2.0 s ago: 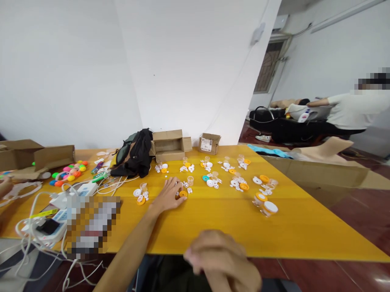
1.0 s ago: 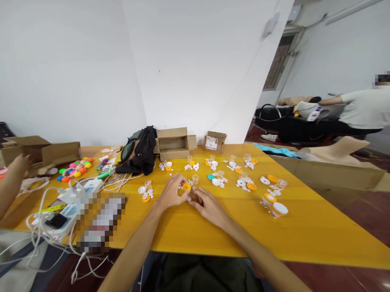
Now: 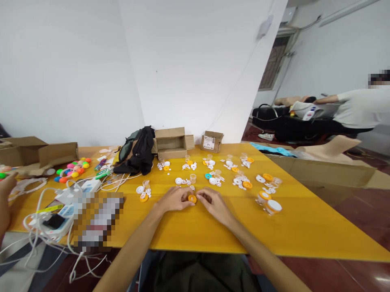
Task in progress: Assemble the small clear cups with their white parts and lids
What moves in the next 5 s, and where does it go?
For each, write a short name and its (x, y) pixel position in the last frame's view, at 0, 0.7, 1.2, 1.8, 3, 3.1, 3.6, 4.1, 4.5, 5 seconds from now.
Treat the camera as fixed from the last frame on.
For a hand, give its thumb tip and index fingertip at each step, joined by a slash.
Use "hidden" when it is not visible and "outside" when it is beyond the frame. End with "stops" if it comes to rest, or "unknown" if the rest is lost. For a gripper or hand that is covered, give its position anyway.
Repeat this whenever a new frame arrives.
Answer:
left hand: (191, 204)/(192, 199) (191, 204)/(187, 202) (186, 196)/(189, 192) (173, 188)/(176, 190) (174, 187)/(178, 189) (174, 187)/(178, 189) (179, 192)/(180, 194) (178, 189)/(182, 189) (177, 187)/(186, 184) (178, 186)/(185, 183)
right hand: (196, 195)/(195, 200) (193, 196)/(190, 202) (193, 195)/(189, 200) (186, 187)/(182, 190) (182, 186)/(177, 187) (182, 186)/(178, 187) (198, 192)/(196, 196) (198, 189)/(192, 186) (191, 185)/(184, 176) (193, 185)/(185, 176)

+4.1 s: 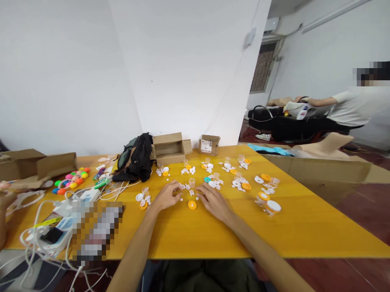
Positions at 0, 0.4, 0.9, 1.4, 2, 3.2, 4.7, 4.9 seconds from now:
left hand: (178, 195)/(182, 194) (177, 193)/(185, 189) (178, 192)/(185, 188) (180, 191)/(184, 191) (179, 190)/(184, 192) (177, 192)/(187, 184) (186, 204)/(190, 199) (182, 201)/(185, 200)
right hand: (198, 194)/(192, 192) (191, 190)/(184, 181) (192, 190)/(184, 182) (189, 191)/(182, 189) (188, 187)/(184, 190) (195, 189)/(189, 187) (198, 198)/(195, 202) (198, 198)/(196, 203)

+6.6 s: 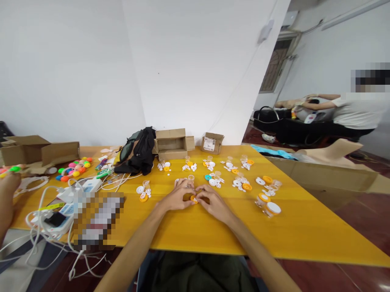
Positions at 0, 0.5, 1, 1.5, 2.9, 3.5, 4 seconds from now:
left hand: (195, 204)/(197, 201) (196, 203)/(197, 200) (195, 203)/(197, 200) (195, 203)/(197, 199) (185, 196)/(186, 199) (187, 199)/(189, 199) (186, 199)/(187, 202)

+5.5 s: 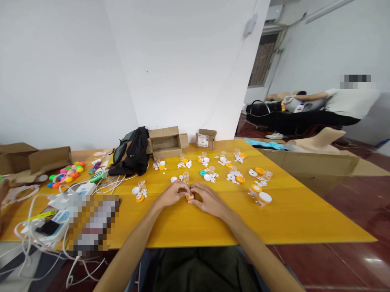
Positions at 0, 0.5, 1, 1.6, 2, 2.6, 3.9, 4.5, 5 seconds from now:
left hand: (189, 194)/(190, 197) (189, 194)/(190, 199) (187, 196)/(191, 199) (187, 196)/(189, 199) (186, 196)/(189, 198) (174, 179)/(179, 180) (175, 187)/(179, 190) stops

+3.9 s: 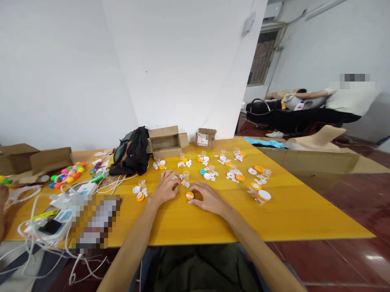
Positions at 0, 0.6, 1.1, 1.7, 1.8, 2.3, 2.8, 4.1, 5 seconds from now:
small white gear: (181, 176) (181, 176) (181, 176) (181, 177) (182, 181) (189, 189) (190, 195) (190, 195) hidden
left hand: (175, 186)/(179, 189) (177, 186)/(181, 193) (177, 186)/(180, 190) (178, 185)/(181, 190) (180, 185)/(183, 190) (188, 189)/(189, 194) (190, 193)/(190, 198) stops

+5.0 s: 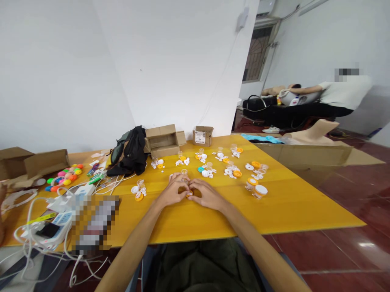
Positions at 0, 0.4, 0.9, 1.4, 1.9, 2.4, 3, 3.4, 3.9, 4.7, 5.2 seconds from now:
white round disc: hidden hidden hidden hidden hidden (173, 177) (174, 175) (186, 185) (188, 186) stops
left hand: (188, 192)/(189, 195) (188, 192)/(190, 196) (188, 193)/(190, 196) (188, 193)/(189, 196) (188, 191)/(189, 193) (172, 180)/(176, 175) (174, 179)/(177, 174) (189, 186)/(187, 181) (189, 184)/(190, 187) (190, 193)/(189, 184) (191, 198)/(189, 184)
right hand: (188, 197)/(188, 195) (188, 197)/(188, 195) (188, 197)/(188, 195) (188, 197)/(188, 195) (188, 197)/(188, 195) (188, 198)/(186, 193) (188, 197)/(186, 192) (192, 190)/(189, 187) (189, 184)/(189, 187) (191, 183)/(193, 187) (189, 187)/(190, 188)

